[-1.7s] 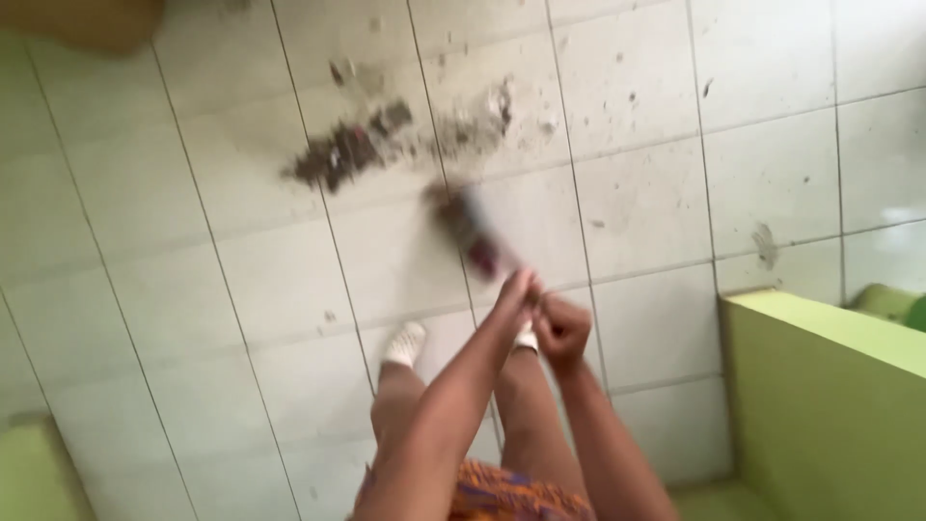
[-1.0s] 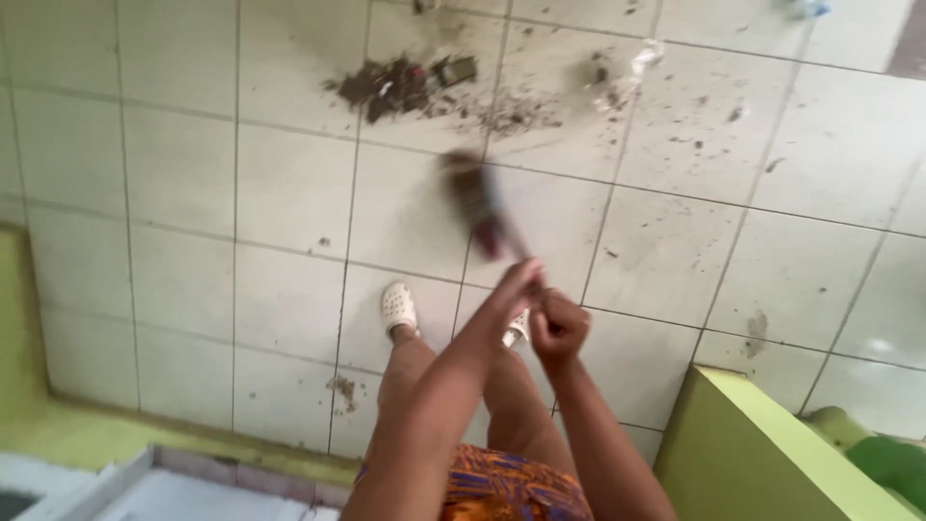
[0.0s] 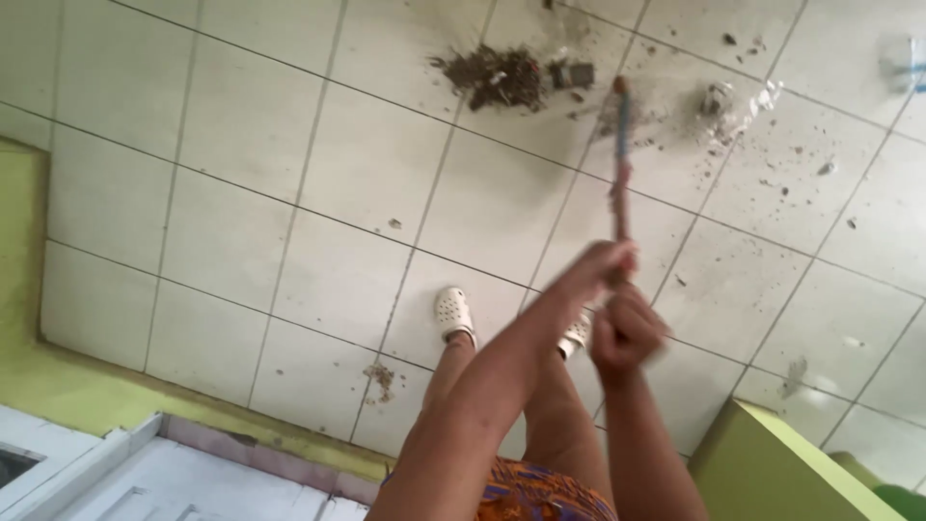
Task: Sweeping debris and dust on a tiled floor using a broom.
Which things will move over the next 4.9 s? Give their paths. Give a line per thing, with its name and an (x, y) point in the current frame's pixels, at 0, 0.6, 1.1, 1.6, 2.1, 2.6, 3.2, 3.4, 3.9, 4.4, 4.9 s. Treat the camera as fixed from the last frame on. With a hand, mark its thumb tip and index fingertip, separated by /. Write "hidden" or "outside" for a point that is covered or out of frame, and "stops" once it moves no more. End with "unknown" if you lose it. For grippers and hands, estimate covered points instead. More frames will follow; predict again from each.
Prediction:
broom with blue head and wooden handle: (621, 181) (314, 128) (588, 36) outside outside outside outside outside outside outside outside
pile of dark dirt and debris: (495, 77) (495, 77) (576, 80) (739, 72) stops
small dark flat box: (573, 74) (573, 74) (599, 78) (779, 51) stops
small dark red and white wrapper: outside outside outside outside outside outside (829, 17) stops
left hand: (634, 247)/(632, 261) (366, 158)/(375, 166) (607, 120)/(608, 129) (755, 79)/(755, 103) (446, 6)/(459, 26) outside/(623, 3) (583, 9)/(583, 24) outside/(588, 6) (542, 50)/(541, 61) outside/(662, 14) outside
right hand: (611, 312)/(610, 329) (386, 188)/(373, 187) (633, 88)/(628, 100) (868, 23)/(833, 44) outside outside outside outside outside outside outside

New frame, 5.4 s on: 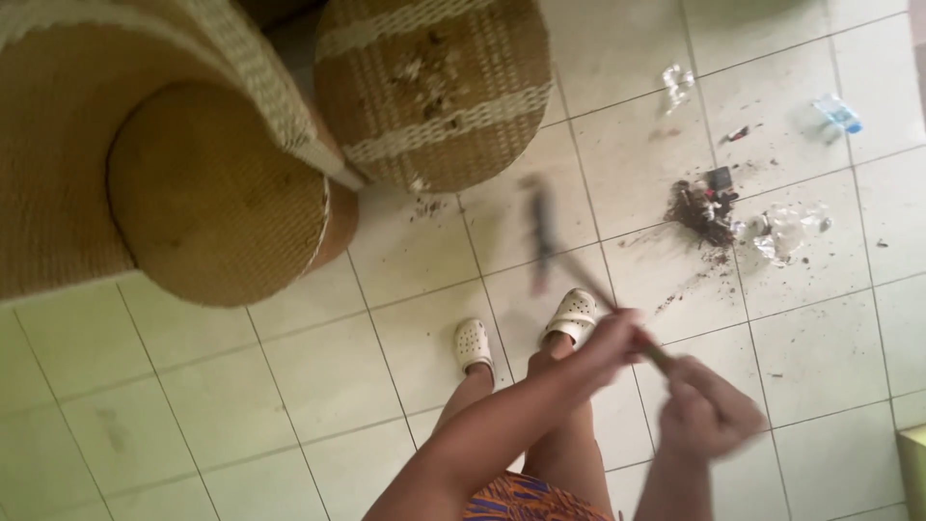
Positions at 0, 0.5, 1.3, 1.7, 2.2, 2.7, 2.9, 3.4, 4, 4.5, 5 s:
broom with blue head and wooden handle: (567, 263) (652, 179) (804, 67) outside outside outside outside outside outside outside outside
left hand: (638, 313)/(646, 332) (667, 224)/(668, 235) (794, 160)/(795, 171) (641, 79)/(647, 88) (723, 9)/(734, 18) outside/(629, 18) (729, 22)/(740, 46) outside outside/(911, 8) outside outside
right hand: (690, 394)/(680, 369) (699, 253)/(695, 253) (920, 146)/(911, 156) (748, 19)/(744, 21) outside outside outside outside outside outside outside

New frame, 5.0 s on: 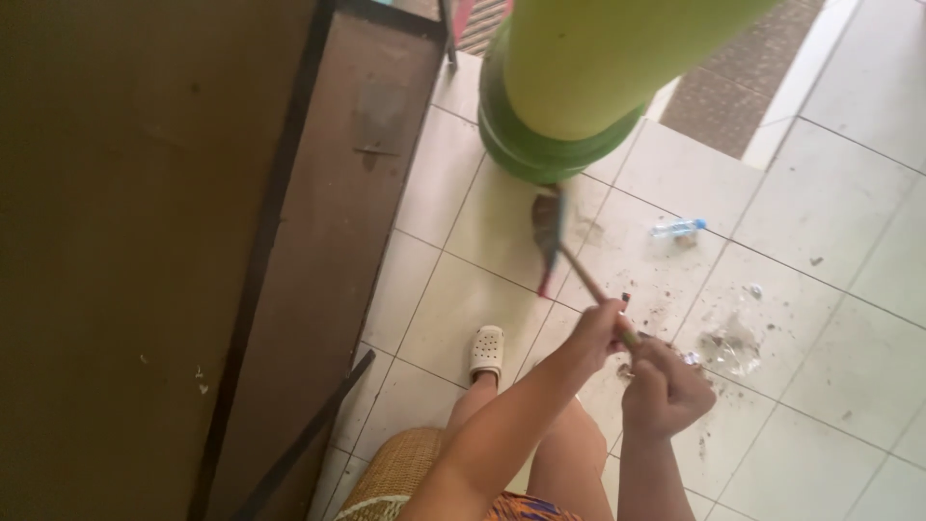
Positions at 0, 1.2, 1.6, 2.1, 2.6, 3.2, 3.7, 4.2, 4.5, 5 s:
broom with blue head and wooden handle: (566, 255) (664, 361) (757, 491) outside outside outside outside outside outside outside
left hand: (621, 303)/(624, 324) (652, 364)/(661, 392) (699, 477)/(679, 489) outside outside outside outside outside outside outside
right hand: (651, 364)/(637, 352) (680, 485)/(693, 520) outside outside outside outside outside outside outside outside

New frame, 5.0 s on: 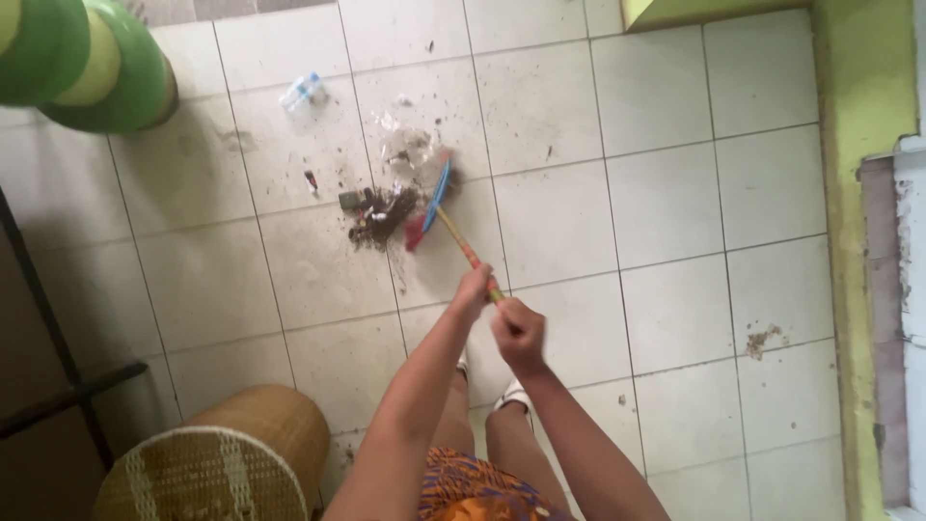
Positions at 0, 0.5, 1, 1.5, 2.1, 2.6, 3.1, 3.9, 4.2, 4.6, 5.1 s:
broom with blue head and wooden handle: (446, 221) (582, 270) (681, 183) (574, 129) (572, 123) (782, 55) outside (896, 33) (721, 29) outside outside
left hand: (490, 267)/(492, 276) (564, 282)/(566, 295) (691, 248)/(692, 256) (596, 189)/(602, 198) (583, 177)/(588, 184) (742, 122)/(742, 131) (808, 74)/(811, 83) (841, 111)/(835, 120) (688, 99)/(691, 103) (709, 29)/(716, 38) (561, 23)/(567, 29)
right hand: (499, 316)/(506, 325) (560, 319)/(567, 333) (776, 303)/(793, 318) (675, 209)/(690, 212) (652, 172)/(668, 174) (798, 98)/(817, 105) outside (915, 60)/outside (792, 50)/(810, 50) outside outside

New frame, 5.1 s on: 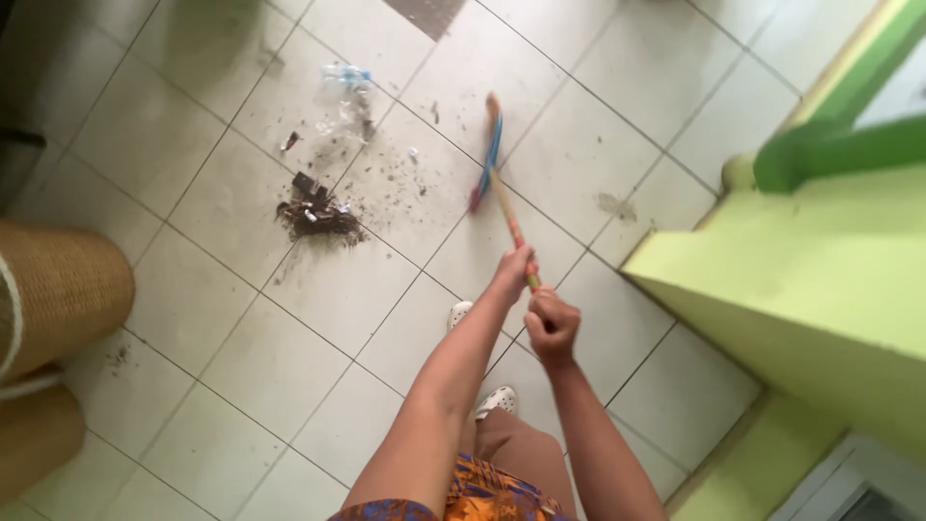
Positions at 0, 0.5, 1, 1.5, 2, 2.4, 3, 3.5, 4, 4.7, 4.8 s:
broom with blue head and wooden handle: (498, 185) (391, 276) (395, 199) (409, 133) (294, 365) (256, 254) (232, 175) (223, 181) outside (339, 51) (350, 28)
pile of dark dirt and debris: (318, 219) (318, 219) (318, 219) (318, 219) (318, 219) (313, 218) (359, 118) (359, 118) (366, 80) (356, 12) (356, 12)
small plastic bottle with blue cap: (346, 74) (346, 74) (346, 74) (346, 74) (346, 74) (346, 74) (346, 74) (346, 74) (411, 45) outside outside
crumpled clear plastic wrapper: (349, 113) (349, 113) (349, 113) (349, 113) (349, 113) (349, 113) (349, 113) (349, 113) (378, 22) outside outside
small dark flat box: (307, 187) (307, 187) (307, 187) (307, 187) (307, 187) (307, 187) (307, 187) (307, 187) outside outside outside
left hand: (531, 249)/(533, 256) (454, 259)/(457, 262) (494, 196)/(504, 202) (492, 140)/(500, 146) (356, 334)/(362, 331) (338, 244)/(345, 245) (342, 175)/(356, 185) (301, 201)/(308, 204) (415, 61)/(424, 74) (411, 106)/(412, 113) (426, 88)/(431, 94)
right hand: (537, 311)/(545, 317) (445, 264)/(443, 271) (497, 202)/(503, 211) (477, 165)/(460, 156) (353, 330)/(364, 333) (288, 266)/(291, 274) (258, 189)/(266, 200) (250, 171)/(260, 172) outside/(379, 3) (381, 22)/(391, 23) outside

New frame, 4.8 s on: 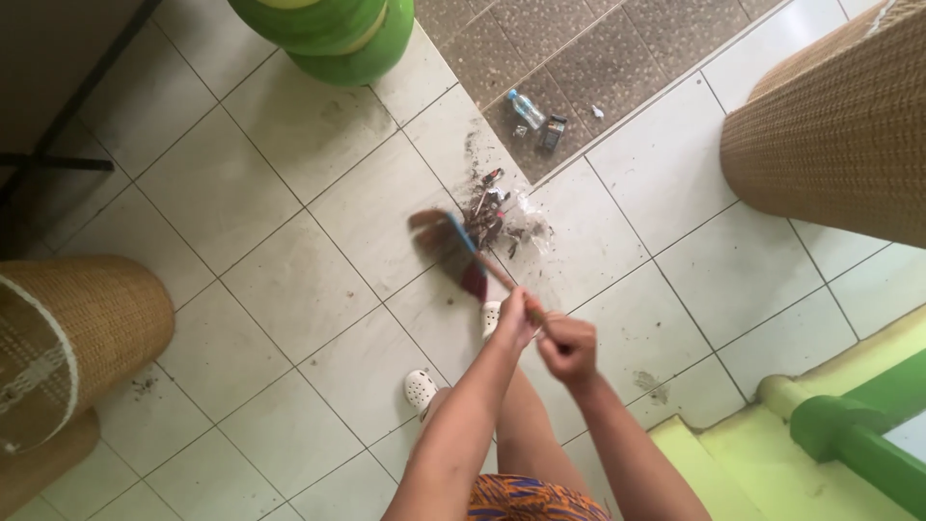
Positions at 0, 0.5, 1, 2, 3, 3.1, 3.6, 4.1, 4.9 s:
broom with blue head and wooden handle: (475, 256) (552, 164) (539, 271) (660, 250) (409, 382) (332, 443) outside (76, 487) outside
pile of dark dirt and debris: (486, 220) (537, 153) (542, 139) stops
crumpled clear plastic wrapper: (525, 223) (595, 196) (494, 53) (494, 53) (494, 53) (494, 53) (494, 53) (494, 53) hidden
left hand: (523, 288)/(526, 298) (595, 211)/(601, 222) (587, 283)/(599, 295) (672, 264)/(665, 274) (480, 319)/(488, 347) (406, 354)/(415, 377) (215, 457)/(221, 476) (167, 395)/(174, 401) (76, 277)/(85, 290)
right hand: (544, 336)/(554, 344) (622, 284)/(627, 287) (647, 333)/(667, 341) (692, 264)/(690, 289) (452, 473)/(473, 500) outside outside outside outside

